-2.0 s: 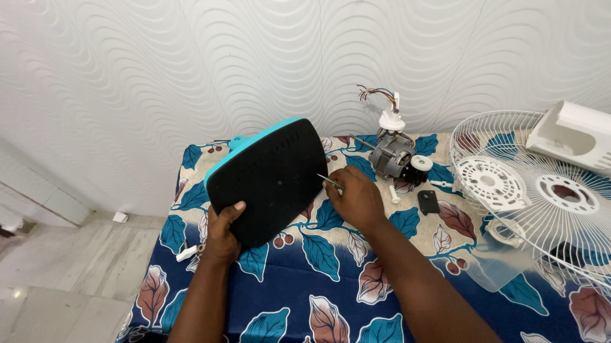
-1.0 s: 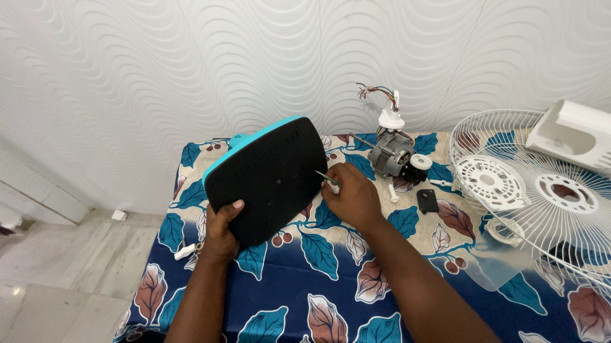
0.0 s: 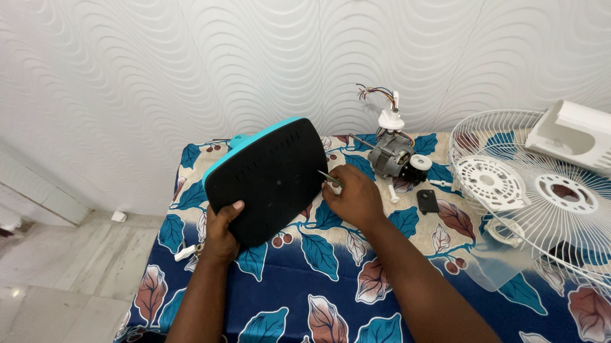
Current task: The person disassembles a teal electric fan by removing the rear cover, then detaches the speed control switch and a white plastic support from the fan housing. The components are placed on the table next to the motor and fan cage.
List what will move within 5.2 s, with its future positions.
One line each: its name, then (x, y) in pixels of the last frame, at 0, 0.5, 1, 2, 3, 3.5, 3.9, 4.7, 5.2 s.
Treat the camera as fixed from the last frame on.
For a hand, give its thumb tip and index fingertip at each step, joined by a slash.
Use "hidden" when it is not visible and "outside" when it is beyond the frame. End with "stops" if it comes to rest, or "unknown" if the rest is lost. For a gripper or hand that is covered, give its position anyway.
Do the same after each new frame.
green-handled screwdriver: (332, 179) (332, 179) (333, 179) (336, 178) (337, 177) (340, 177) (340, 177) (325, 192) (317, 203)
small metal screw: hidden hidden hidden hidden (327, 183) (328, 182) (331, 183) (309, 193) hidden
left hand: (240, 205)/(247, 188) (240, 204)/(247, 186) (240, 205)/(248, 187) (240, 205)/(249, 189) (239, 205)/(248, 188) (240, 203)/(249, 188) (240, 195)/(242, 190) (246, 195)/(208, 190) (288, 232)/(295, 205)
right hand: (325, 187)/(331, 181) (325, 186)/(331, 181) (327, 188)/(331, 180) (325, 186)/(334, 180) (327, 189)/(332, 182) (330, 188)/(334, 181) (330, 187)/(335, 181) (312, 194)/(312, 193) (303, 207)/(301, 205)

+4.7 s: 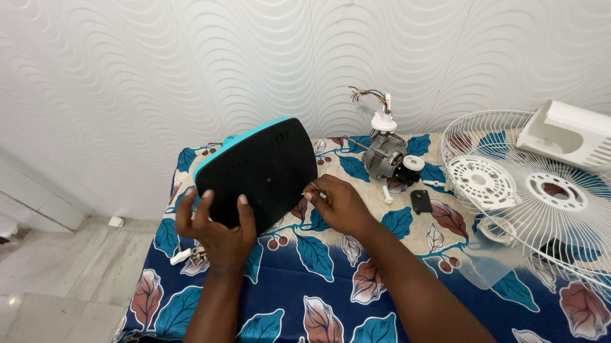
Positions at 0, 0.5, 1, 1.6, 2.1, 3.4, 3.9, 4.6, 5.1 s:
teal fan base housing: (234, 141) (234, 141) (234, 141) (234, 141) (234, 141) (229, 142) (235, 140) (247, 137) (245, 137)
green-handled screwdriver: (321, 192) (313, 204) (315, 204) (322, 195) (326, 191) (338, 171) (331, 175) (328, 175) (326, 172)
left hand: (241, 196)/(204, 191) (284, 232)/(291, 206) (276, 237)/(280, 211) (204, 245)/(205, 235) (210, 242)/(207, 235) (216, 198)/(204, 204) (208, 201)/(207, 210) (204, 197)/(199, 207) (208, 196)/(204, 210)
right hand: (307, 195)/(307, 194) (299, 207)/(297, 206) (296, 208)/(299, 211) (305, 189)/(312, 199) (308, 185)/(315, 196) (316, 175)/(324, 161) (306, 186)/(312, 161) (294, 192)/(325, 165) (294, 191)/(326, 163)

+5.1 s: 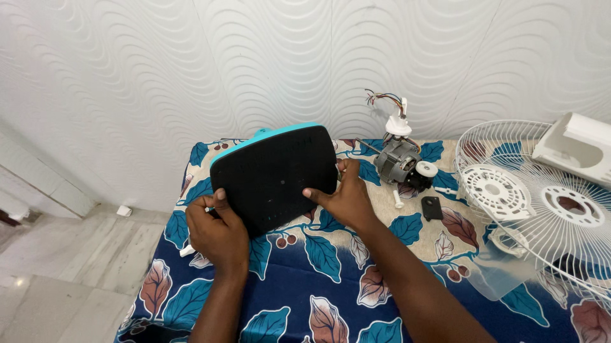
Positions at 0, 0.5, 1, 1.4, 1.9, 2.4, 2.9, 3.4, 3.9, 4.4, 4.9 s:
black vented base cover: (275, 180) (276, 180) (276, 179) (275, 178) (278, 178) (278, 183) (296, 192) (331, 205) (331, 196) (336, 190) (374, 187)
teal fan base housing: (264, 134) (265, 134) (270, 132) (272, 131) (273, 131) (279, 175) stops
green-handled screwdriver: (339, 173) (338, 174) (339, 173) (338, 173) (340, 172) hidden hidden hidden (369, 198) (373, 193) hidden
left hand: (222, 191)/(216, 205) (217, 192)/(219, 207) (228, 171)/(208, 174) (234, 160)/(208, 164) (221, 145)/(212, 175) (223, 181)/(214, 194) (236, 210)/(230, 202) (302, 229)/(284, 223) (292, 228)/(287, 218) (306, 224)/(298, 217) (333, 233)/(333, 211)
right hand: (306, 191)/(339, 165) (300, 195)/(341, 168) (301, 195)/(340, 167) (301, 194)/(339, 168) (300, 194)/(341, 169) (323, 174)/(340, 172) (365, 156)/(349, 173) (393, 149)/(383, 167) (393, 155)/(368, 172) (386, 158)/(369, 167) (384, 165)/(366, 153)

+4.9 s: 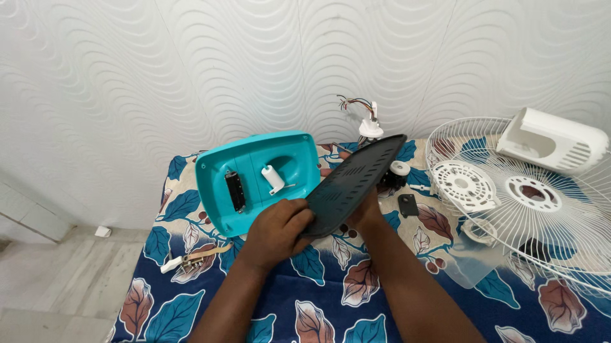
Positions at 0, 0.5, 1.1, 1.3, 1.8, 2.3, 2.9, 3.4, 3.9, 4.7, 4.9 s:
black vented base cover: (350, 187) (360, 186) (394, 179) (405, 181) (401, 183) (438, 176) (444, 175) (464, 171) (501, 196) (522, 195) (523, 197)
green-handled screwdriver: hidden hidden hidden hidden hidden hidden hidden (450, 250) (507, 252) (515, 246) (515, 244)
left hand: (312, 235)/(311, 213) (311, 226)/(315, 200) (327, 226)/(333, 210) (330, 227)/(342, 204) (336, 211)/(327, 192) (387, 187)/(390, 184) (397, 170)/(394, 175) (416, 169)/(413, 177) (453, 196)/(448, 192) (456, 227)/(466, 206) (441, 233)/(460, 204)
right hand: (359, 165)/(342, 155) (366, 161)/(341, 148) (378, 167)/(352, 157) (384, 162)/(358, 153) (382, 165)/(354, 157) (382, 177)/(354, 176) (397, 165)/(386, 170) (488, 205)/(466, 204) (506, 216)/(526, 213) (507, 208)/(518, 205) (515, 207)/(519, 207)

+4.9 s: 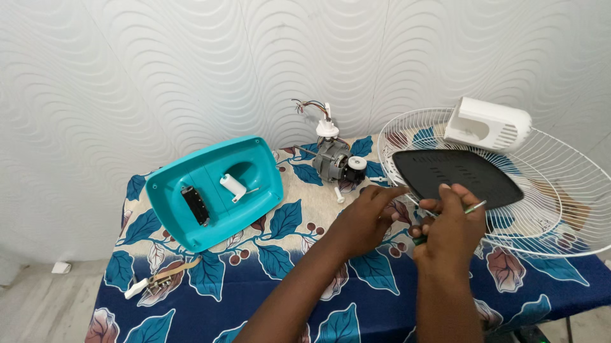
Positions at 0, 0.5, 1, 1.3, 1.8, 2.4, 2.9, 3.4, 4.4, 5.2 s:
green-handled screwdriver: (453, 220) (359, 201) (292, 187) (281, 189) (285, 188) (287, 185) (274, 186) (268, 189) (258, 196) (261, 205)
left hand: (391, 220)/(404, 191) (313, 209)/(317, 189) (259, 204)/(261, 192) (220, 201)/(218, 191) (211, 208)/(212, 198) (233, 207)/(230, 199) (255, 206)/(254, 206) (274, 217)/(248, 200) (240, 204)/(231, 198) (240, 204)/(232, 199)
right hand: (447, 187)/(452, 186) (334, 173)/(321, 183) (277, 191)/(284, 189) (271, 197)/(277, 195) (274, 193)/(279, 192) (278, 186)/(281, 185) (272, 186)/(272, 183) (257, 214)/(253, 200) (259, 204)/(256, 184) (256, 208)/(263, 206)

